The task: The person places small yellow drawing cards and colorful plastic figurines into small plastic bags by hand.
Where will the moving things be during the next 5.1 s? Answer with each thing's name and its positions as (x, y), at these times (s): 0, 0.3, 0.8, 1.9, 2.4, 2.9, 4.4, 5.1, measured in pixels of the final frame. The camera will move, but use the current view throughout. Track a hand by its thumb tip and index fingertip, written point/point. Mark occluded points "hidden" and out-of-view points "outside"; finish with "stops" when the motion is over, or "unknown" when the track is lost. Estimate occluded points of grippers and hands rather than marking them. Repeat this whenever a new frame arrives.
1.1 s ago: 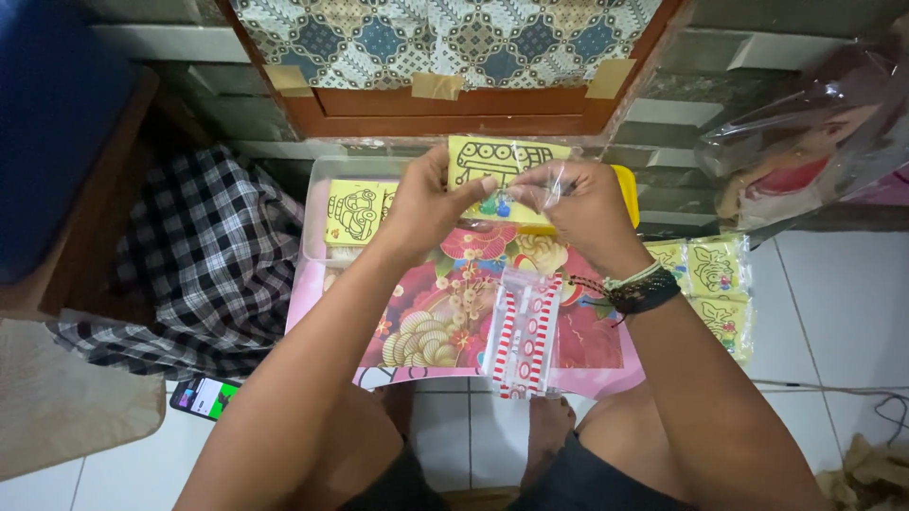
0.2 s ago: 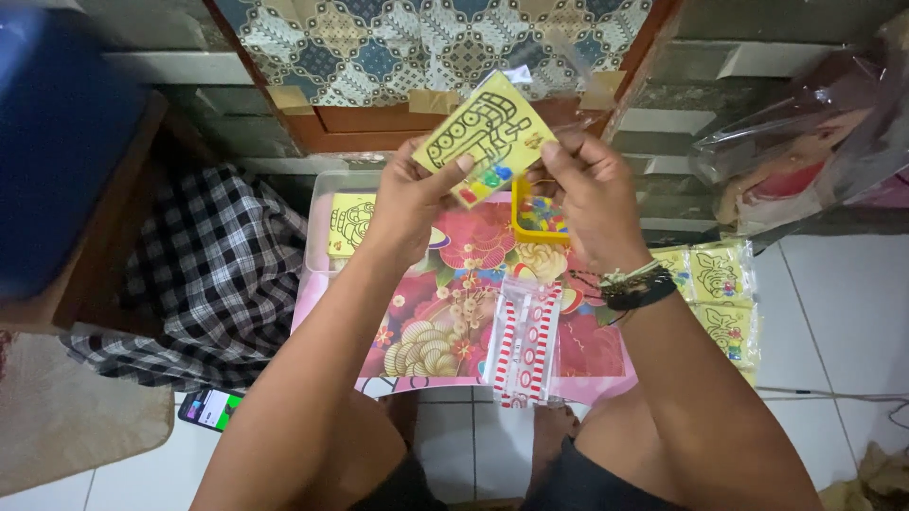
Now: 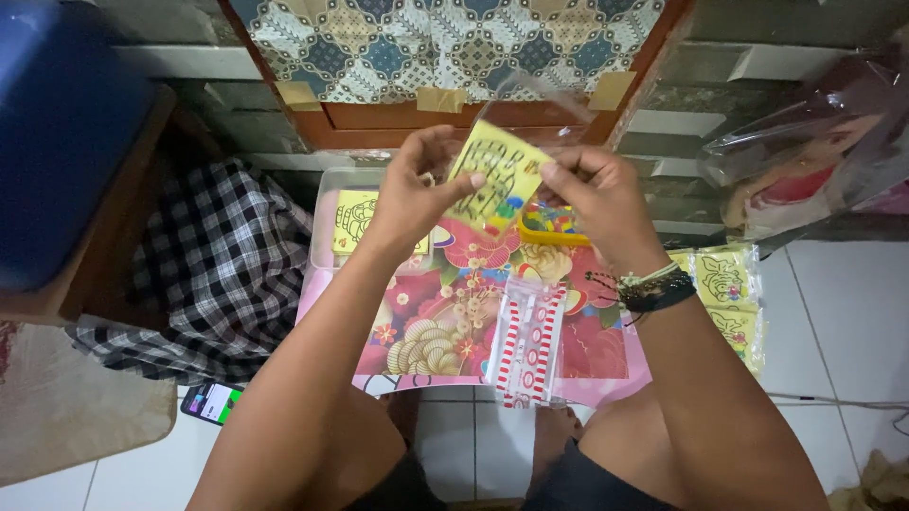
clear plastic bag with yellow tank drawing card and colorful figurines: (500, 170) (489, 201) (491, 214) (491, 214) (495, 211) (494, 208) (490, 201) (485, 200)
left hand: (486, 178)/(451, 131) (490, 184)/(481, 172) (480, 173)/(485, 184) (468, 160)/(474, 181) (483, 177)/(482, 165) (482, 175)/(481, 156) (473, 156)/(461, 138) (470, 184)/(477, 150)
right hand: (541, 169)/(545, 177) (523, 174)/(525, 172) (520, 173)/(521, 166) (520, 181)/(522, 189) (532, 166)/(535, 177) (539, 162)/(537, 168) (537, 169)/(535, 178) (530, 168)/(543, 128)

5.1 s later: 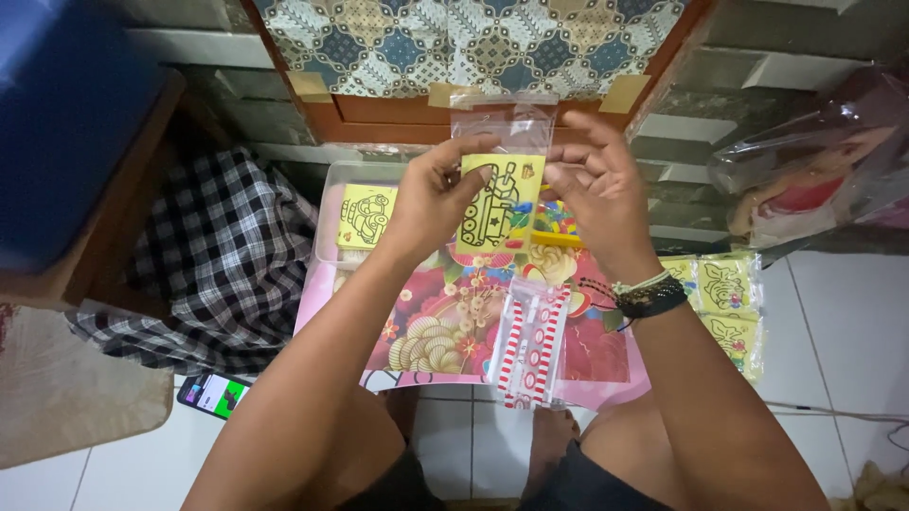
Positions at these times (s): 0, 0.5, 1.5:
clear plastic bag with yellow tank drawing card and colorful figurines: (500, 196) (504, 200) (525, 203)
left hand: (486, 179)/(495, 145) (491, 192)/(499, 165) (491, 177)/(485, 166)
right hand: (548, 165)/(564, 124) (535, 187)/(540, 162) (563, 184)/(571, 178)

